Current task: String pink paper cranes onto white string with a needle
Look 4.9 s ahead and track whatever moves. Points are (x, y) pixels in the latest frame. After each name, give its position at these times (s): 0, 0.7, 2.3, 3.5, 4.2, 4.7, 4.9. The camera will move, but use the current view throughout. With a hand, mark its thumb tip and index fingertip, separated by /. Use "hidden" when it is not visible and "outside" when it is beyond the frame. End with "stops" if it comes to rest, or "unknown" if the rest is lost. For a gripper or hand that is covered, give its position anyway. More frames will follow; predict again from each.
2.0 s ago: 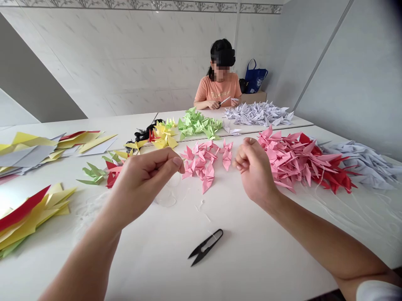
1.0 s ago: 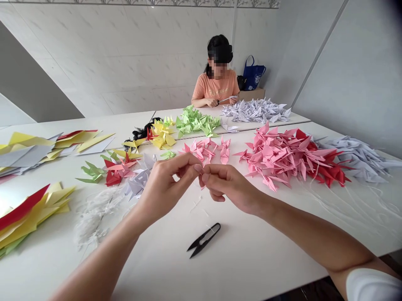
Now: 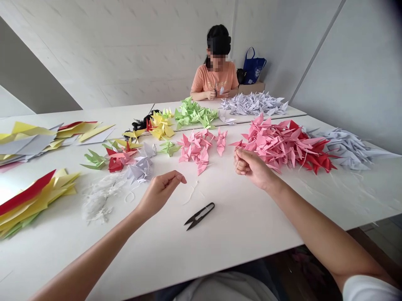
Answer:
long white string: (192, 189) (171, 167) (150, 185) (146, 201) (161, 192) stops
left hand: (181, 176)/(183, 186) (156, 173)/(159, 180) (141, 183)/(131, 187) (197, 189)/(202, 173) (200, 176)/(199, 182) (200, 178)/(202, 186) (198, 178)/(200, 186)
right hand: (236, 149)/(241, 162) (255, 141)/(261, 150) (248, 151)/(251, 160) (214, 187)/(199, 177) (208, 167)/(202, 170) (204, 173)/(206, 177) (213, 172)/(210, 179)

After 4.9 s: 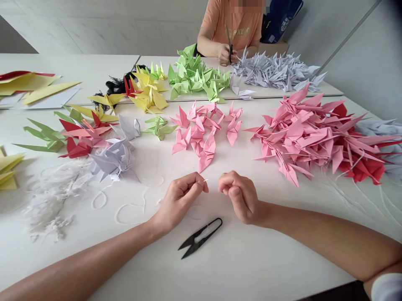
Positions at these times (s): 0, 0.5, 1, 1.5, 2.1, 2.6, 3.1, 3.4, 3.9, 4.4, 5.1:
black thread snips: (200, 237) (200, 237) (194, 242) (195, 252) (202, 245) (197, 250) (195, 241) (201, 239) (196, 239) (213, 180) (209, 179)
long white string: (143, 203) (143, 203) (143, 204) (143, 204) (133, 208) (120, 212) (140, 204) (143, 203) stops
right hand: (230, 186)/(222, 193) (212, 182)/(216, 186) (204, 249)/(208, 236) (195, 275)/(199, 242) (206, 295)/(225, 263) (201, 260)/(212, 244) (194, 248)/(203, 229) (210, 216)/(211, 221) (197, 249)/(206, 229) (212, 189)/(216, 184) (210, 184)/(217, 185)

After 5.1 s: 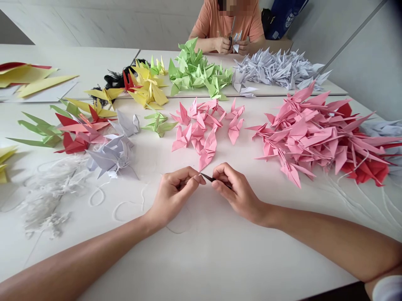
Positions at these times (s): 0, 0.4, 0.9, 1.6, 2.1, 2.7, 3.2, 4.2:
black thread snips: (210, 178) (209, 177) (210, 176) (206, 224) stops
left hand: (197, 178)/(201, 188) (198, 175)/(201, 186) (198, 175)/(201, 187) (203, 182)/(204, 193) (206, 187)/(207, 191) (204, 182)/(199, 188) stops
right hand: (211, 183)/(218, 184) (210, 183)/(216, 184) (212, 181)/(218, 183) (210, 192)/(212, 187) (211, 184)/(217, 189) stops

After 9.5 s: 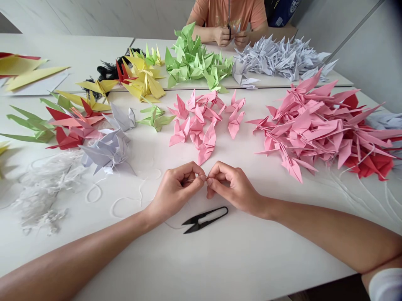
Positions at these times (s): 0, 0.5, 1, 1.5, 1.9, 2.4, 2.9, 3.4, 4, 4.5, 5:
right hand: (203, 185)/(212, 186) (203, 184)/(212, 186) (203, 184)/(213, 186) (203, 185)/(213, 186) (204, 183)/(213, 185) (205, 182)/(212, 185) (205, 183)/(213, 186) (206, 182)/(213, 185) (206, 181)/(213, 186) (204, 183)/(213, 185) (212, 177)/(214, 176)

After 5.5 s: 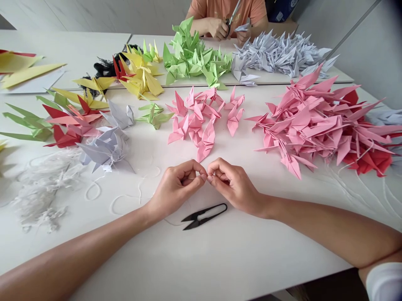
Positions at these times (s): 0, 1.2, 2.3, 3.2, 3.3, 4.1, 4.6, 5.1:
left hand: (203, 175)/(203, 181) (206, 172)/(202, 181) (202, 176)/(201, 179) (204, 177)/(200, 183) (203, 177)/(200, 183) (203, 174)/(199, 182) (227, 250)/(227, 258) (208, 170)/(202, 181)
right hand: (208, 178)/(214, 181) (207, 179)/(210, 176) (208, 179)/(212, 184) (210, 177)/(212, 179) (210, 177)/(212, 179) (213, 169)/(216, 175) (217, 165)/(209, 176) (216, 167)/(209, 176)

